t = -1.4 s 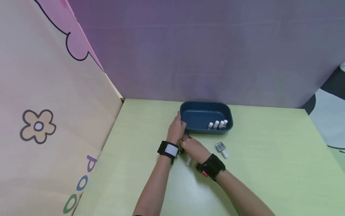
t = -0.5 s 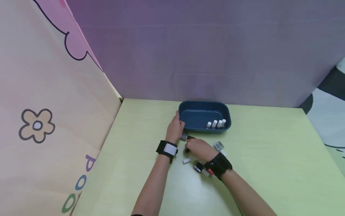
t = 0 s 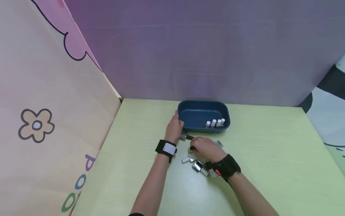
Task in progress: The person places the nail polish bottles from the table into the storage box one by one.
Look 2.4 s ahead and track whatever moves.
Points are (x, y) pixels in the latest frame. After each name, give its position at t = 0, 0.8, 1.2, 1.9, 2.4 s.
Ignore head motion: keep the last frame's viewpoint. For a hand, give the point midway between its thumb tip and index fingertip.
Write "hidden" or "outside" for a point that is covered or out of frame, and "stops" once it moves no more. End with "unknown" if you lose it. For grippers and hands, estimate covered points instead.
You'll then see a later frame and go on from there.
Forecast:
dark nail polish bottle with black cap: (192, 148) (201, 144) (201, 139) (203, 131) (204, 126)
right hand: (194, 150) (202, 145) (200, 140) (204, 133) (205, 127)

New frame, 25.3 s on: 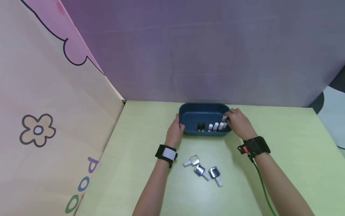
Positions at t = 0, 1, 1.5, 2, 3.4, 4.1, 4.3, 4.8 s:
right hand: (226, 118) (215, 127) (209, 133) (202, 139) (186, 163) (187, 163) (188, 162) (193, 158)

